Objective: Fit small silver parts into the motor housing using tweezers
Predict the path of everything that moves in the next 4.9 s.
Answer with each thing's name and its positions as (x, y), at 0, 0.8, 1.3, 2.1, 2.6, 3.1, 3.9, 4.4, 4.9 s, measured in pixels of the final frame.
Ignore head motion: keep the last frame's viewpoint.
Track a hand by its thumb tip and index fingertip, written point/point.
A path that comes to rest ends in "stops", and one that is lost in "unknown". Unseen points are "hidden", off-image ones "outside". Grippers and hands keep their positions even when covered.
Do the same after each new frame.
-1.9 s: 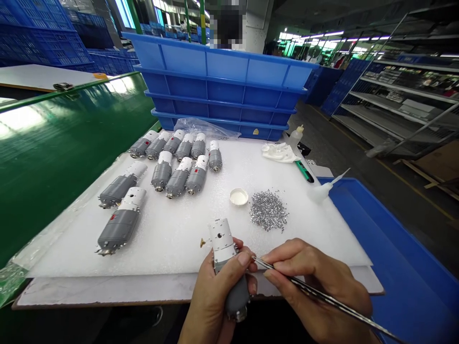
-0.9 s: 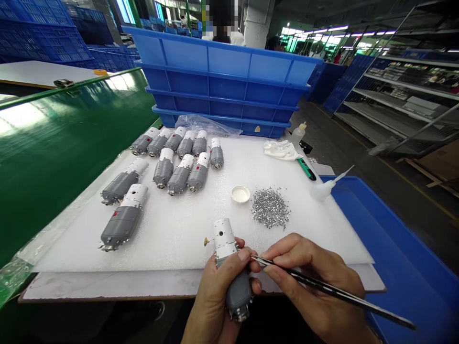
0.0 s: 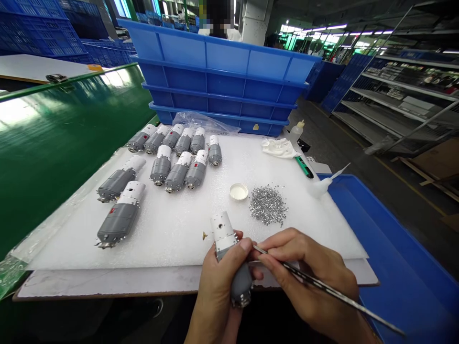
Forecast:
grey and white motor housing: (232, 259) (188, 246) (189, 257) (191, 259) (213, 267) stops
long black tweezers: (323, 287) (285, 247) (271, 252) (278, 262) (295, 274) (291, 287) (281, 286) stops
small silver part: hidden (234, 235) (230, 235) (231, 238) (234, 257) (230, 251) stops
left hand: (251, 234)/(246, 237) (215, 227)/(203, 225) (213, 237)/(203, 236) (215, 236)/(207, 236) (232, 242)/(234, 245) (230, 248)/(227, 242) stops
right hand: (268, 257)/(269, 266) (247, 239)/(254, 243) (240, 241)/(242, 246) (246, 245)/(247, 250) (253, 266)/(257, 269) (250, 269)/(251, 275) (251, 265)/(246, 275) (252, 264)/(247, 274) (250, 263)/(248, 271)

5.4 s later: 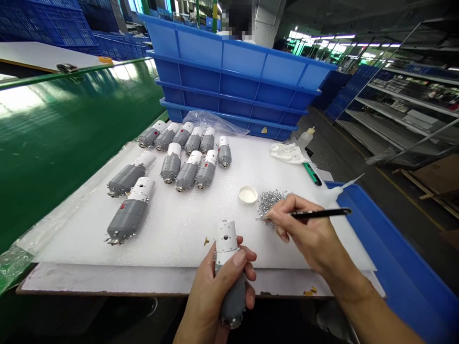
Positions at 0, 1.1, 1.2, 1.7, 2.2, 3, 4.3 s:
grey and white motor housing: (229, 272) (238, 280) (239, 283) (247, 284) (249, 280) (248, 276) (235, 259)
long black tweezers: (307, 215) (330, 238) (340, 263) (344, 296) (339, 299) (337, 297) (308, 303)
small silver part: hidden (256, 220) (257, 235) (260, 247) (261, 247) (260, 246) hidden
left hand: (243, 244)/(242, 241) (221, 240)/(255, 255) (222, 240)/(257, 259) (243, 246)/(248, 243) (249, 247)/(243, 245) (246, 251)/(242, 251) (244, 245)/(231, 248)
right hand: (269, 212)/(278, 223) (273, 219)/(282, 232) (282, 236)/(291, 252) (289, 257)/(297, 277) (285, 259)/(292, 280) (286, 254)/(291, 277) (272, 264)/(279, 286)

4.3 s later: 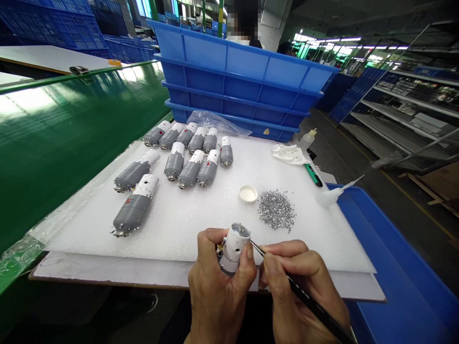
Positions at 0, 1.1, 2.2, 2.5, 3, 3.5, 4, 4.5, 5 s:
grey and white motor housing: (233, 252) (241, 286) (249, 275) (255, 279) (244, 278) (243, 279) (243, 278) (242, 279) (240, 276)
long black tweezers: (301, 293) (351, 275) (328, 251) (345, 275) (329, 295) (320, 297) (320, 294) (330, 273) (293, 192)
small silver part: hidden hidden (283, 227) (277, 256) (264, 251) (262, 251) (261, 252) (261, 252) hidden
left hand: (242, 240)/(230, 242) (243, 236)/(271, 270) (271, 244)/(263, 247) (273, 242)/(269, 244) (256, 247)/(250, 242) (253, 245)/(250, 239) (256, 244)/(250, 240) (257, 243)/(248, 238) (248, 238)/(248, 251)
right hand: (269, 258)/(274, 277) (305, 247)/(315, 258) (293, 233)/(299, 242) (294, 262)/(311, 270) (286, 272)/(298, 283) (276, 272)/(281, 278) (278, 270)/(286, 281) (279, 258)/(293, 266) (261, 194)/(272, 202)

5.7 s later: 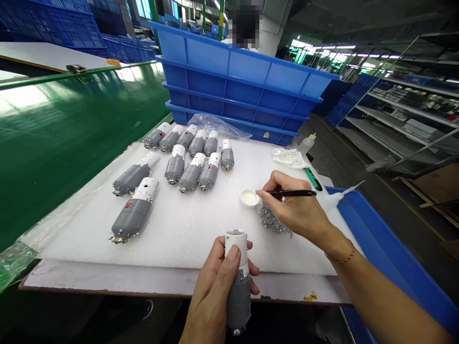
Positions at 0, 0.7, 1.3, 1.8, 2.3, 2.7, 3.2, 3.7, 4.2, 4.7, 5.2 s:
grey and white motor housing: (237, 280) (233, 260) (234, 258) (235, 258) (235, 256) (233, 256) (231, 256) (236, 290) (249, 304) stops
long black tweezers: (285, 193) (343, 265) (336, 270) (336, 270) (345, 294) (341, 297) (332, 279) (358, 289) (360, 309) (346, 299) (309, 316)
left hand: (237, 239)/(248, 248) (244, 247)/(236, 247) (243, 246)/(233, 244) (244, 247)/(233, 245) (244, 245)/(228, 242) (241, 245)/(226, 245) (240, 246)/(225, 244) (241, 240)/(253, 257) (251, 248)/(275, 298) (260, 255)/(267, 323) (256, 251)/(265, 296)
right hand: (262, 193)/(271, 201) (280, 243)/(297, 268) (274, 242)/(288, 266) (272, 244)/(287, 265) (273, 251)/(284, 271) (271, 256)/(283, 276) (271, 247)/(282, 269) (292, 251)/(302, 267) (288, 274)/(305, 282) (285, 275)/(298, 287) (280, 287)/(282, 299)

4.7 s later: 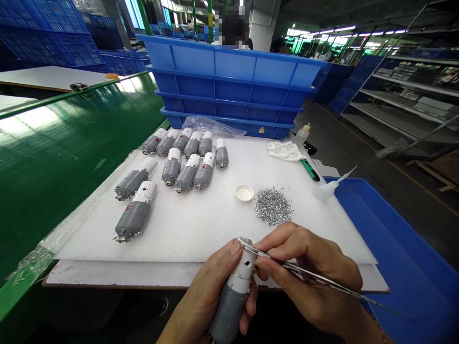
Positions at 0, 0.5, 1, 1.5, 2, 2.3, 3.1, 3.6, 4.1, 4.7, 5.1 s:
grey and white motor housing: (235, 290) (235, 289) (236, 277) (242, 274) (245, 273) (237, 274) (228, 267) (228, 267) (226, 270) (222, 266) (221, 269)
long black tweezers: (316, 278) (285, 295) (347, 251) (334, 234) (331, 293) (296, 296) (319, 282) (313, 281) (275, 182) (264, 181) (293, 201)
small silver part: hidden hidden hidden (290, 226) (268, 245) (254, 246) (249, 246) (247, 246) (245, 228) (242, 210) (241, 199)
left hand: (245, 245)/(252, 306) (242, 241)/(253, 282) (243, 236)/(264, 269) (247, 230)/(266, 260) (259, 238)/(261, 249) (254, 240)/(255, 254) (248, 239)/(241, 241) (244, 236)/(241, 238) (230, 227)/(244, 237) (227, 229)/(237, 237) (227, 233)/(236, 243)
right hand: (264, 261)/(272, 270) (260, 272)/(260, 282) (303, 234)/(311, 242) (298, 222)/(304, 232) (290, 265)/(300, 273) (276, 274)/(269, 280) (266, 258)/(275, 264) (264, 260)/(270, 269) (248, 186)/(260, 192) (243, 188)/(254, 193) (250, 198)/(261, 210)

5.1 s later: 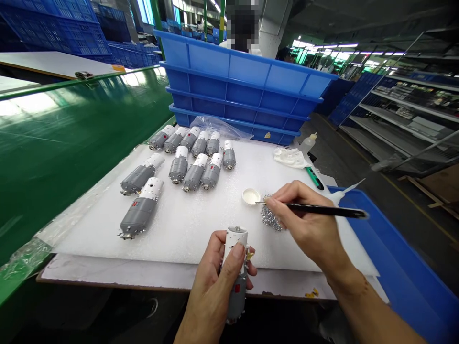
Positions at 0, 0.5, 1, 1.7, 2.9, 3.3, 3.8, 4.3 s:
grey and white motor housing: (236, 273) (242, 269) (241, 260) (242, 259) (232, 253) (243, 292) (245, 286) (249, 279)
long black tweezers: (312, 208) (333, 288) (331, 288) (330, 287) (344, 297) (357, 295) (337, 248) (321, 243)
small silver part: (257, 203) (258, 243) (259, 245) hidden hidden hidden hidden hidden
left hand: (243, 236)/(249, 247) (252, 241)/(251, 250) (255, 245)/(246, 248) (254, 245)/(246, 247) (242, 238)/(240, 252) (248, 243)/(267, 262) (248, 247)/(270, 256) (262, 247)/(265, 245)
right hand: (266, 202)/(278, 215) (283, 250)/(293, 272) (283, 254)/(293, 272) (281, 254)/(292, 272) (292, 255)/(299, 271) (301, 256)/(311, 273) (298, 231)/(305, 242) (287, 227)/(291, 236)

